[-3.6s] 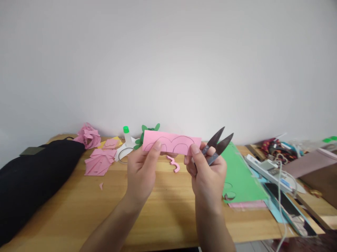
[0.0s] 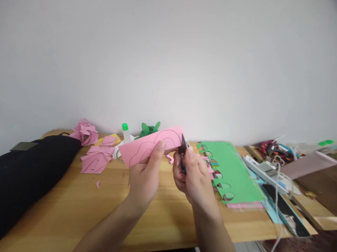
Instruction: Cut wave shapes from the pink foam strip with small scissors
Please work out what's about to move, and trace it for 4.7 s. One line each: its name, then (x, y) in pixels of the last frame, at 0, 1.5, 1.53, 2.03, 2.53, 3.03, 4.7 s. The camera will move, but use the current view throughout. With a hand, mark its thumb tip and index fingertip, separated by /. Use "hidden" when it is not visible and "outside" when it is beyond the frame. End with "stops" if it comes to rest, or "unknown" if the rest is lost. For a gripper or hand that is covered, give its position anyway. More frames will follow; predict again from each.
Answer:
pink foam strip with drawn wavy lines: (152, 146) (152, 144) (152, 144) (157, 144) (157, 144) (157, 143) (154, 138)
left hand: (160, 142)/(165, 143) (163, 140)/(165, 152) (163, 140)/(165, 152) (168, 141)/(167, 157) (169, 142)/(167, 158) (166, 144)/(166, 168) (165, 141)/(159, 166)
right hand: (186, 146)/(176, 165) (187, 149)/(183, 171) (187, 149)/(183, 172) (189, 147)/(186, 170) stops

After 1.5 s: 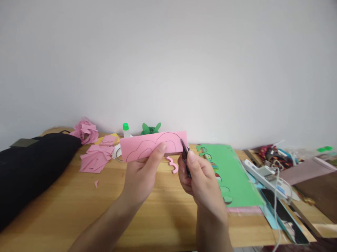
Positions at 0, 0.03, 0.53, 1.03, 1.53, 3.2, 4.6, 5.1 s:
left hand: (164, 141)/(166, 153) (164, 141)/(166, 153) (169, 143)/(168, 159) (170, 144)/(168, 160) (167, 145)/(167, 170) (167, 142)/(160, 167) (167, 148)/(172, 163) (166, 146)/(169, 160)

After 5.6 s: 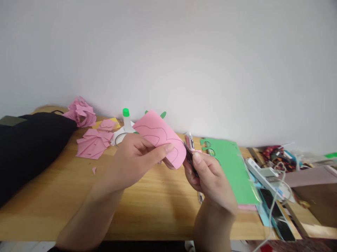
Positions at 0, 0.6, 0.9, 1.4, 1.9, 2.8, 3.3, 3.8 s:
pink foam strip with drawn wavy lines: (162, 137) (164, 141) (164, 140) (166, 138) (168, 137) (172, 140) (174, 140) (176, 140)
left hand: (171, 147)/(175, 164) (172, 151)/(172, 174) (171, 151)/(173, 171) (171, 147)/(168, 164) (171, 146)/(177, 151) (172, 149)/(172, 161) (172, 148)/(176, 157) (170, 148)/(172, 159)

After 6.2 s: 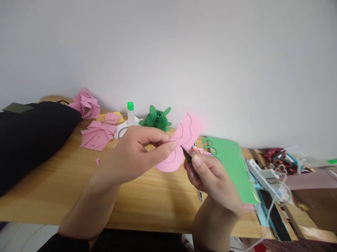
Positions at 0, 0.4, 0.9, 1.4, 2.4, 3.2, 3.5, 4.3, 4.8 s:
pink foam strip with drawn wavy lines: (181, 141) (180, 143) (179, 143) (179, 144) (193, 147) (183, 135) (182, 133) (191, 141) (190, 139)
small black scissors: (189, 159) (188, 159) (188, 160) (188, 160) (224, 150) (234, 150) (201, 154) (196, 162) (195, 160)
left hand: (171, 143)/(158, 161) (170, 145)/(159, 163) (170, 144)/(159, 162) (170, 145)/(159, 163) (187, 147)/(175, 167) (183, 133)/(179, 137) (183, 130)/(180, 134) (188, 142)/(187, 150) (187, 139)/(186, 147)
right hand: (192, 155)/(196, 181) (191, 157)/(198, 182) (191, 157)/(197, 182) (191, 157)/(199, 182) (203, 150)/(200, 154) (215, 147)/(209, 149) (207, 142)/(190, 164) (193, 146)/(189, 166) (195, 145)/(185, 165)

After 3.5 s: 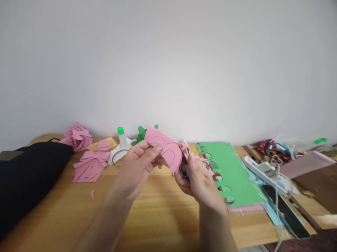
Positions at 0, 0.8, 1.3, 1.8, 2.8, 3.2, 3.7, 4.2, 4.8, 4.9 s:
pink foam strip with drawn wavy lines: (164, 147) (172, 153) (171, 152) (170, 151) stops
small black scissors: (185, 163) (182, 172) (180, 170) (179, 168) (180, 169) stops
left hand: (164, 144)/(163, 148) (170, 154)/(170, 162) (168, 152)/(169, 159) (168, 152)/(167, 160) stops
right hand: (186, 151)/(178, 175) (177, 156)/(177, 176) (176, 156)/(174, 176) (174, 156)/(174, 175) (177, 158)/(176, 176) stops

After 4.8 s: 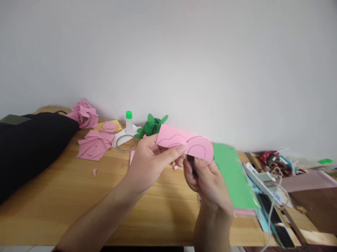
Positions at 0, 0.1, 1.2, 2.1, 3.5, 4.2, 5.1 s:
pink foam strip with drawn wavy lines: (185, 143) (186, 143) (187, 147) (187, 148) (187, 151) (186, 153) (186, 155)
small black scissors: (193, 165) (193, 165) (194, 167) (194, 168) (191, 148) (191, 149) (192, 152)
left hand: (186, 146)/(183, 156) (185, 146)/(183, 156) (188, 148)/(184, 157) (185, 145)/(186, 154) (184, 147)/(187, 156) stops
right hand: (190, 155)/(188, 174) (189, 155)/(187, 173) (187, 157)/(188, 173) (187, 158)/(189, 173) (188, 159)/(195, 181) (189, 158)/(186, 175) (192, 153)/(182, 173)

